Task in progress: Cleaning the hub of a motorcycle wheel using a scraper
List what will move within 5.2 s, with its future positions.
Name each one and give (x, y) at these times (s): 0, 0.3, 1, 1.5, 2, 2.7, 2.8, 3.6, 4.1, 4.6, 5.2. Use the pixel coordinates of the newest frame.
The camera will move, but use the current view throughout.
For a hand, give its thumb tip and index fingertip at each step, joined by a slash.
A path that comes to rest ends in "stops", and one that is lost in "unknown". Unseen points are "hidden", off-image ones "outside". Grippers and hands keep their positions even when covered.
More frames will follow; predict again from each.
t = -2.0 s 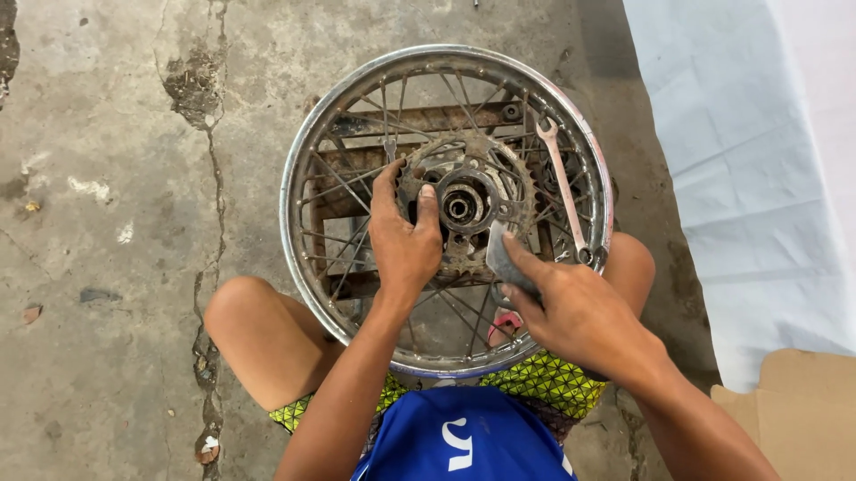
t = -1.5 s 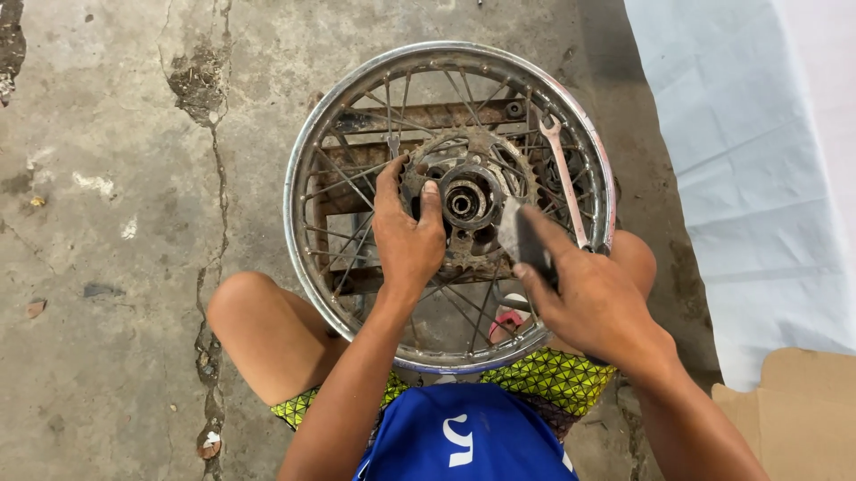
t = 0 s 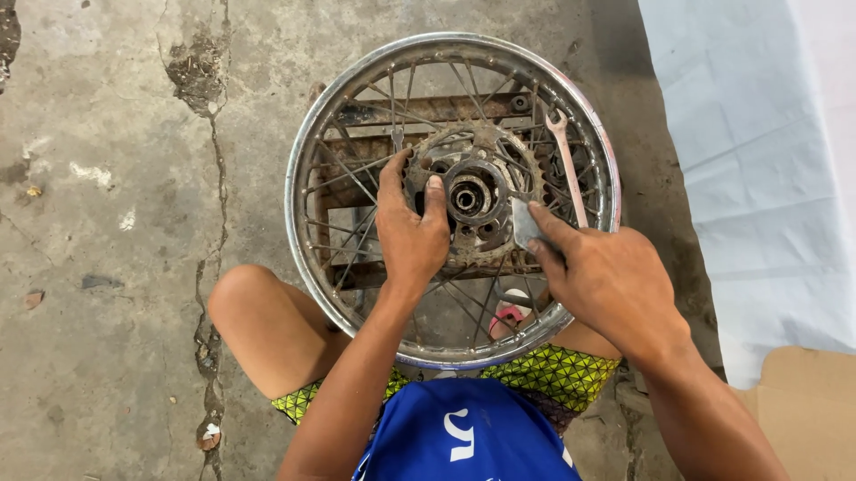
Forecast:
metal scraper with black handle: (528, 230) (525, 211) (520, 214) (518, 218) (514, 237) (513, 233) (524, 221) (533, 223) (525, 219) (516, 208) (518, 213)
left hand: (432, 175)/(404, 141) (427, 176)/(400, 136) (426, 177)/(400, 137) (426, 176)/(398, 137) (427, 175)/(400, 136) (426, 174)/(398, 136) (425, 175)/(396, 135) (421, 198)/(389, 161) stops
right hand: (543, 250)/(535, 215) (544, 231)/(535, 201) (544, 228)/(534, 203) (539, 233)/(528, 206) (530, 256)/(520, 233) (532, 252)/(524, 230) (544, 242)/(538, 209) (550, 245)/(543, 211) (541, 245)/(533, 210) (535, 227)/(523, 210) (537, 233)/(524, 206)

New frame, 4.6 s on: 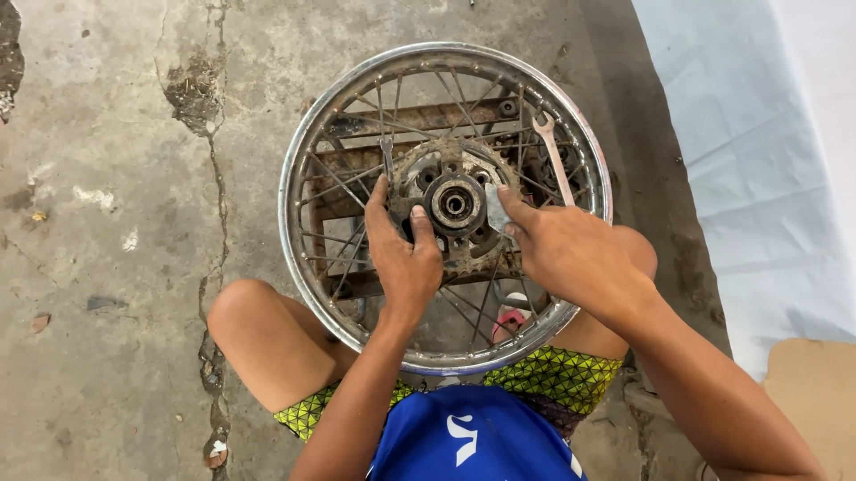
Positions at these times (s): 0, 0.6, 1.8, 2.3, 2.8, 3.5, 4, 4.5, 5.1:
metal scraper with black handle: (499, 212) (502, 218) (498, 228) (491, 237) (492, 243) (493, 245) (498, 230) (497, 232) (499, 241)
right hand: (518, 231)/(507, 214) (521, 236)/(509, 210) (517, 238)/(502, 216) (511, 242)/(499, 225) (509, 250)/(498, 229) (512, 255)/(503, 239) (515, 247)/(506, 226) stops

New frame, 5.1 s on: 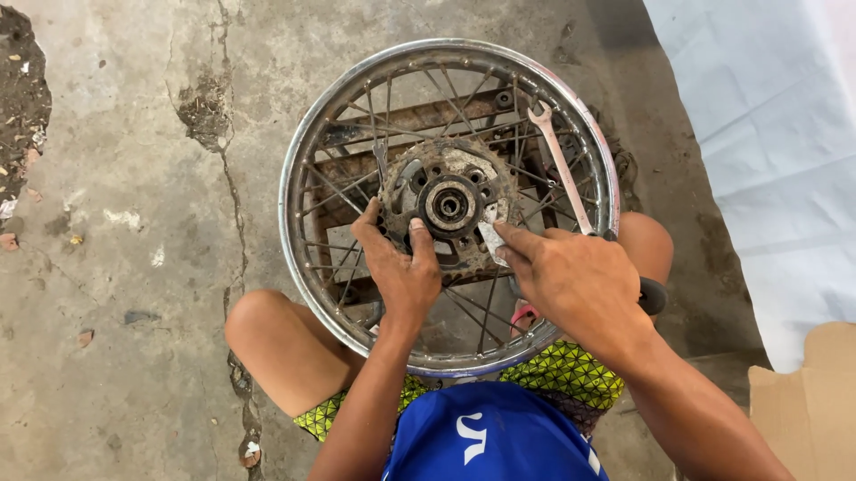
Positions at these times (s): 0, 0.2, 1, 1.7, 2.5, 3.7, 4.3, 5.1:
metal scraper with black handle: (495, 244) (497, 233) (478, 257) (510, 237) (481, 256) (487, 255) (482, 260) (501, 233)
right hand: (513, 253)/(503, 234) (516, 244)/(505, 223) (498, 260)/(485, 248) (506, 240)/(490, 234) (480, 285)/(478, 265) (486, 286)/(484, 265) (504, 284)/(482, 262) (522, 247)/(493, 237)

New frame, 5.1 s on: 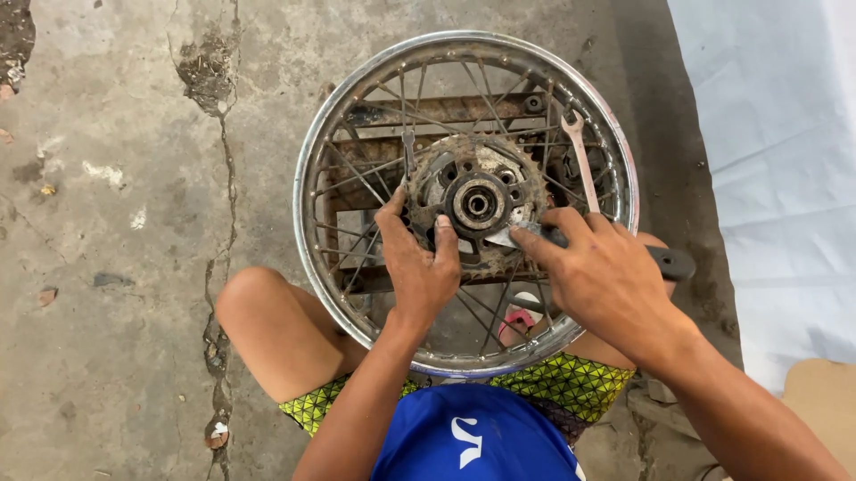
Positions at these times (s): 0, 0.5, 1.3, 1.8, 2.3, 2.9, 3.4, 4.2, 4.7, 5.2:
metal scraper with black handle: (530, 234) (519, 220) (552, 165) (564, 168) (569, 158) (549, 151) (542, 170) (577, 165) (556, 177) (584, 191)
right hand: (551, 250)/(520, 236) (528, 222)/(490, 226) (529, 224)/(496, 232) (541, 216)/(515, 230) (534, 213)/(520, 224) (531, 214)/(518, 222) (514, 222)/(499, 236) (549, 222)/(530, 231) (525, 229)/(503, 239) (545, 228)/(520, 235)

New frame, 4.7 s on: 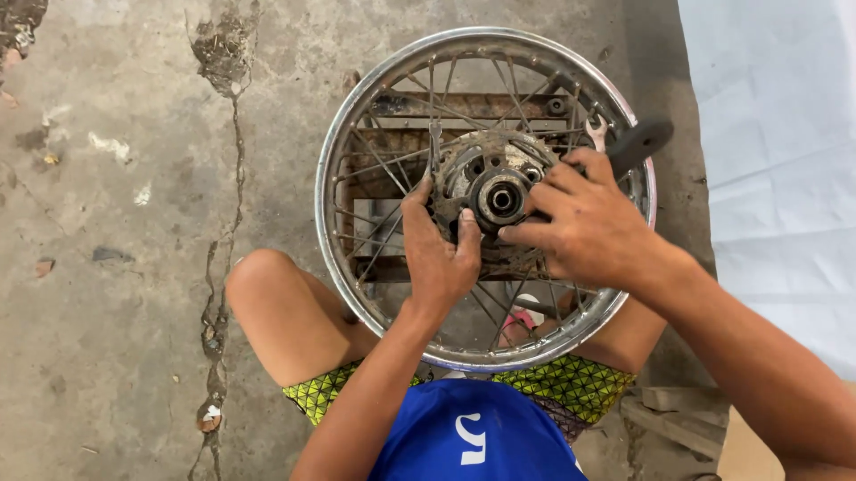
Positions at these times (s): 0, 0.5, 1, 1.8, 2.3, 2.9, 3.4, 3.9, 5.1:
metal scraper with black handle: (575, 172) (603, 188) (584, 219) (549, 247) (564, 228) (563, 220) (558, 221) (549, 225) (544, 228)
left hand: (465, 209)/(425, 172) (465, 212)/(426, 174) (464, 213)/(426, 177) (467, 220)/(428, 191) (485, 250)/(437, 216) (512, 273)/(452, 231) (503, 285)/(458, 246) (514, 256)/(476, 189) (520, 253)/(470, 170)
right hand: (542, 224)/(519, 233) (562, 224)/(537, 229) (579, 225)/(548, 224) (549, 246)/(552, 231) (556, 224)/(562, 216) (562, 215)/(568, 208) (559, 215)/(563, 213) (548, 226)/(553, 217) (547, 231)/(550, 212)

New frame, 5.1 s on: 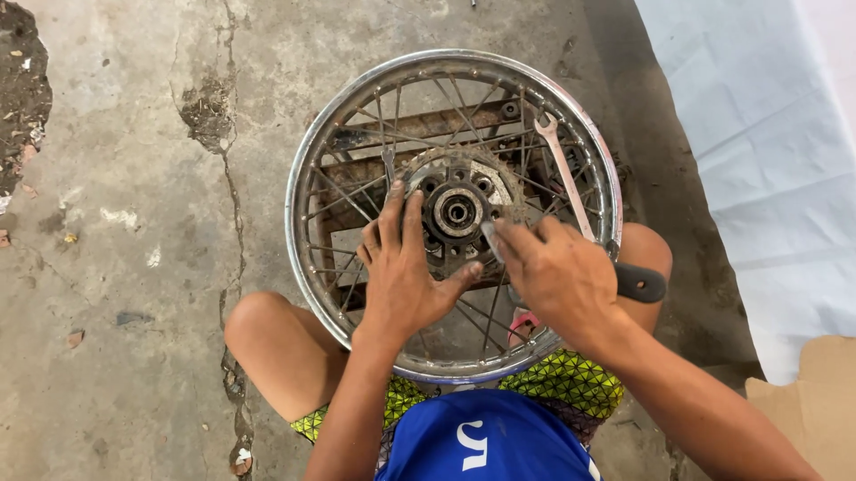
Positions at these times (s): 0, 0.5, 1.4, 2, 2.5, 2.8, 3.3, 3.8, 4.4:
metal scraper with black handle: (500, 240) (506, 227) (500, 223) (495, 241) (504, 225) (505, 222) (509, 236) (499, 251) (501, 246)
left hand: (483, 267)/(424, 194) (493, 283)/(419, 201) (494, 289)/(417, 209) (492, 280)/(415, 209) (493, 282)/(414, 212) (495, 278)/(414, 211) (480, 289)/(425, 212) (489, 284)/(418, 218) (458, 282)/(412, 208)
right hand: (500, 243)/(505, 223) (508, 225)/(510, 208) (502, 219)/(503, 207) (498, 238)/(500, 226) (510, 224)/(509, 211) (508, 214)/(510, 209) (509, 234)/(508, 225) (500, 245)/(502, 232) (506, 239)/(506, 226)

